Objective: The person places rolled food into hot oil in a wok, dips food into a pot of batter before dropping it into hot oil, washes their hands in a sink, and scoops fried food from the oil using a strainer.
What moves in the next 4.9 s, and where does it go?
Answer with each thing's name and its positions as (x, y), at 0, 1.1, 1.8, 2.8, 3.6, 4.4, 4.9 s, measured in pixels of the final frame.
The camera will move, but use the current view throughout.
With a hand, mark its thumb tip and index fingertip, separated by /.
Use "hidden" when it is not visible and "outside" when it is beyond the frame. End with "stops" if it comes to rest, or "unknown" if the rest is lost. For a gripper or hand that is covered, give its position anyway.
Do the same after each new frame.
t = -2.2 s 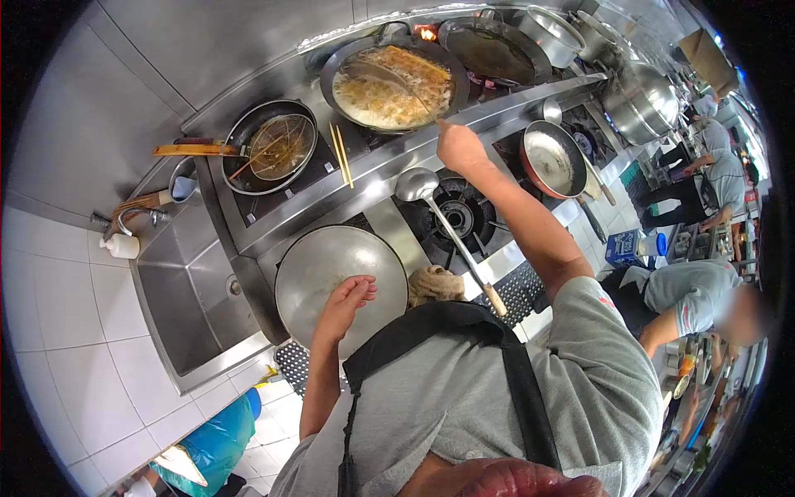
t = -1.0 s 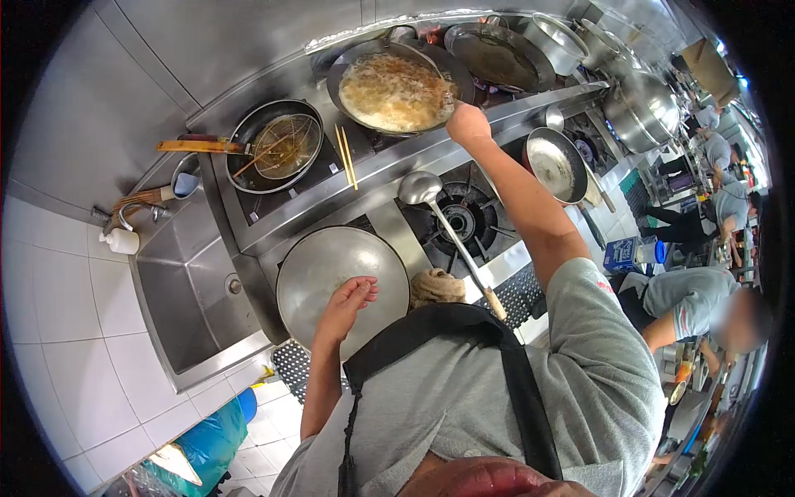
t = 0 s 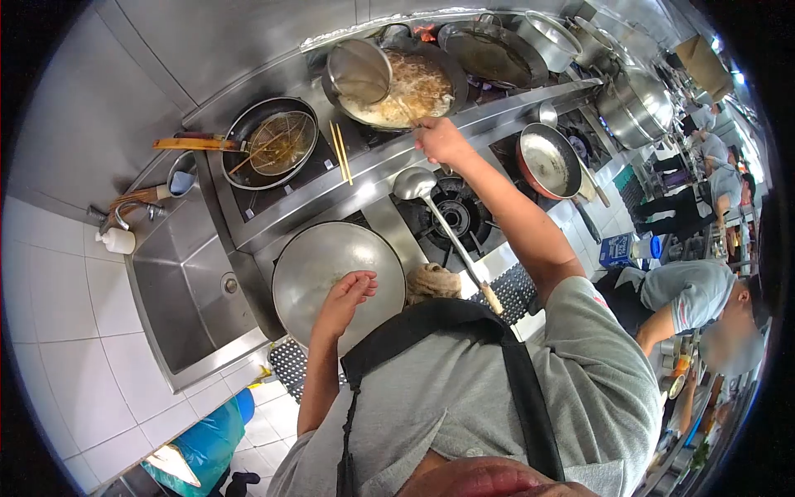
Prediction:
fine mesh skimmer with metal handle: (360, 71) (279, 129) stops
left hand: (365, 279)/(375, 277) (406, 303)/(415, 302) (601, 434)/(603, 433) outside (417, 403)/(415, 397) (353, 438)/(353, 439) (342, 436)/(344, 437)
right hand: (418, 134)/(412, 133) (419, 276)/(415, 274) (500, 346)/(492, 341) (485, 432)/(479, 441) (462, 433)/(462, 432) (457, 442)/(454, 447) (458, 449)/(456, 446)

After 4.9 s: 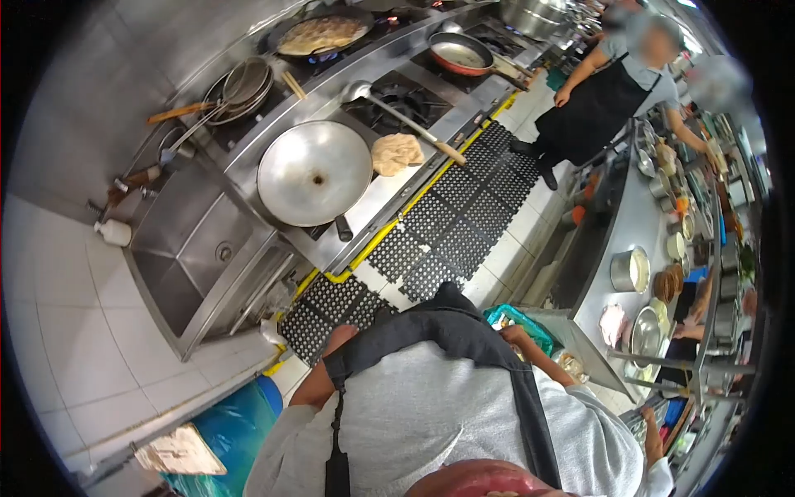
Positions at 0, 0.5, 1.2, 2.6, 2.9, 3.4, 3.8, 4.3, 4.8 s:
fine mesh skimmer with metal handle: (245, 82) (245, 82) (245, 82) (244, 86) (248, 75) (237, 86) (244, 31) outside outside
left hand: (356, 324)/(359, 327) (370, 331)/(367, 328) (280, 241)/(281, 239) (159, 140)/(166, 143) (190, 111)/(186, 113) (362, 99)/(361, 92) (366, 115)/(366, 114) (375, 97)/(377, 99) (365, 92)/(367, 97)
right hand: (493, 336)/(491, 336) (498, 270)/(497, 275) (486, 235)/(488, 239) (507, 199)/(507, 202) (461, 140)/(462, 149) (278, 88)/(281, 92) (326, 36)/(322, 39) outside (427, 4)/(429, 7)

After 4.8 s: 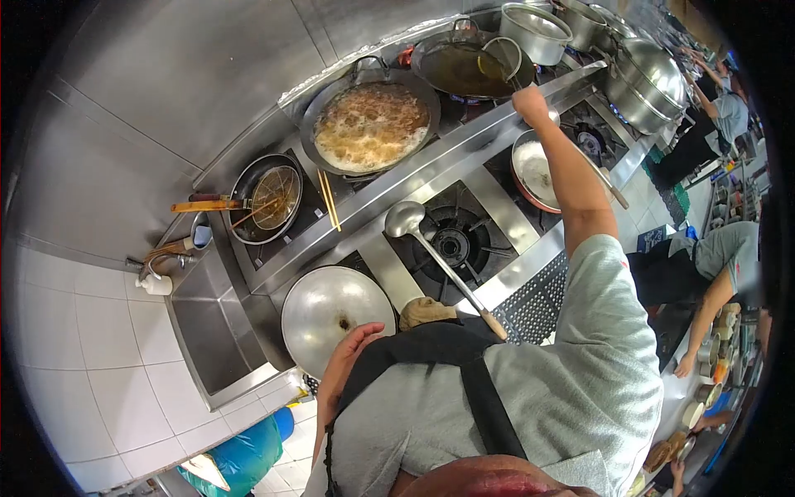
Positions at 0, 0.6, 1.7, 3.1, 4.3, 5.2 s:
fine mesh skimmer with metal handle: (499, 58) (454, 70) (507, 59) (485, 57) (262, 184) (262, 184)
long steel ladle with wooden grip: (441, 262) (441, 262) (441, 262) (441, 262) (441, 262) (496, 221)
left hand: (376, 337)/(383, 328) (373, 339)/(381, 331) (373, 328)/(381, 318) (370, 334)/(379, 324) (363, 356)/(375, 347) (414, 360)/(422, 350)
right hand: (519, 99)/(521, 101) (491, 95)/(494, 97) (532, 99)/(535, 101) (524, 103)/(525, 104) (402, 282)/(404, 265) (501, 276)/(502, 280)

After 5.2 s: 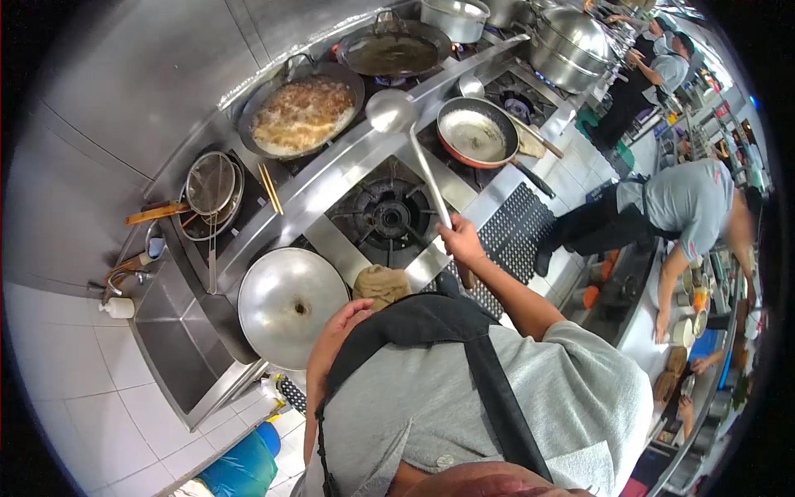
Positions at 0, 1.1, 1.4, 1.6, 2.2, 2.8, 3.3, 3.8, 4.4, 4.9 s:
long steel ladle with wooden grip: (429, 180) (497, 62) (476, 68) (476, 66) (481, 113) (469, 134) (469, 130) (470, 129) (487, 81) (485, 86)
left hand: (366, 312)/(373, 304) (431, 274)/(417, 277) (436, 274)/(434, 272) (436, 270)/(436, 266) (452, 251)/(444, 251) (463, 239)/(463, 238) (465, 242)/(465, 242) (466, 246)/(465, 244) (450, 261)/(446, 259) (460, 254)/(460, 252)
right hand: (440, 224)/(442, 229) (496, 69)/(497, 71) (477, 76)/(479, 80) (476, 77)/(480, 81) (492, 138)/(490, 142) (492, 166)/(494, 158) (490, 161)/(492, 153) (491, 160)/(491, 151) (488, 96)/(490, 102) (488, 98)/(490, 102)

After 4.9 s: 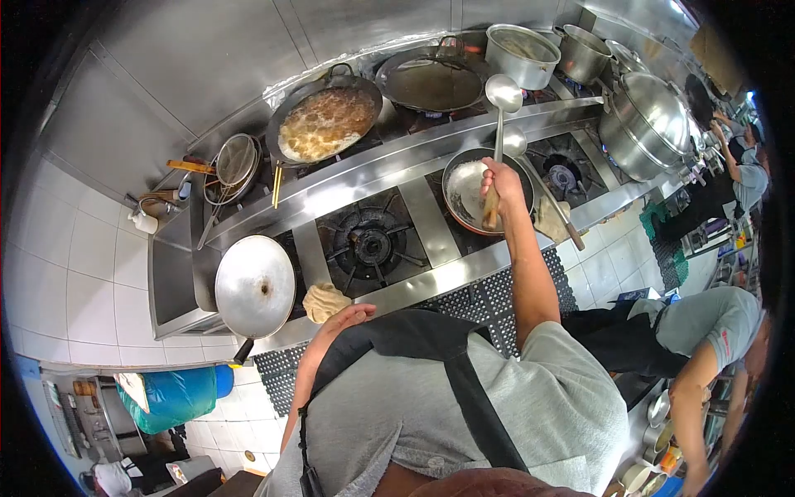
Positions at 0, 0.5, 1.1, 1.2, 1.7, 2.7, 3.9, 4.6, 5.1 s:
long steel ladle with wooden grip: (499, 143) (478, 179) (463, 182) (467, 177) (485, 164) (366, 264) (419, 189) (408, 191) (373, 222)
left hand: (361, 313)/(373, 309) (364, 308)/(374, 306) (360, 305)/(373, 302) (361, 304)/(373, 301) (361, 305)/(372, 304) (341, 321)/(353, 319) (356, 308)/(367, 305) (360, 299)/(372, 298) (359, 301)/(371, 299)
right hand: (487, 158)/(488, 164) (472, 215)/(475, 216) (460, 217)/(465, 213) (462, 214)/(464, 210) (474, 199)/(471, 200) (397, 301)/(395, 293) (433, 203)/(413, 210) (422, 216)/(409, 224) (397, 246)/(387, 253)

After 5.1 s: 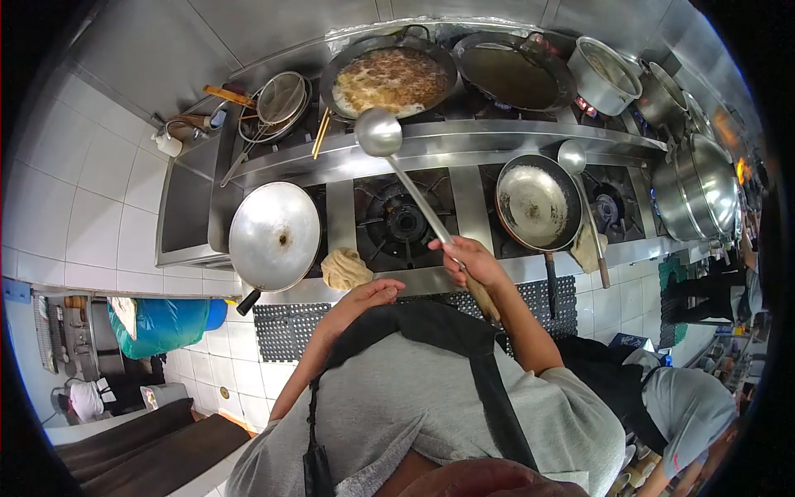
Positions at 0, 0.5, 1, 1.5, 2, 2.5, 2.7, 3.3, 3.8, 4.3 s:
long steel ladle with wooden grip: (422, 205) (420, 208) (554, 172) (555, 180) (414, 241) (387, 233) (390, 234) (403, 243) stops
left hand: (393, 290)/(403, 289) (390, 293)/(400, 294) (396, 295)/(407, 296) (404, 294)/(414, 295) (407, 298)/(416, 297) (383, 303)/(393, 304) (375, 302)/(386, 304) (347, 327)/(358, 331) (392, 397)/(397, 398) (420, 453)/(423, 449)
right hand: (447, 243)/(433, 246) (445, 249)/(433, 250) (542, 206)/(528, 202) (552, 204)/(538, 202) (434, 287)/(433, 284) (404, 268)/(411, 268) (408, 271)/(415, 262) (426, 358)/(441, 350) (473, 472)/(473, 466) outside

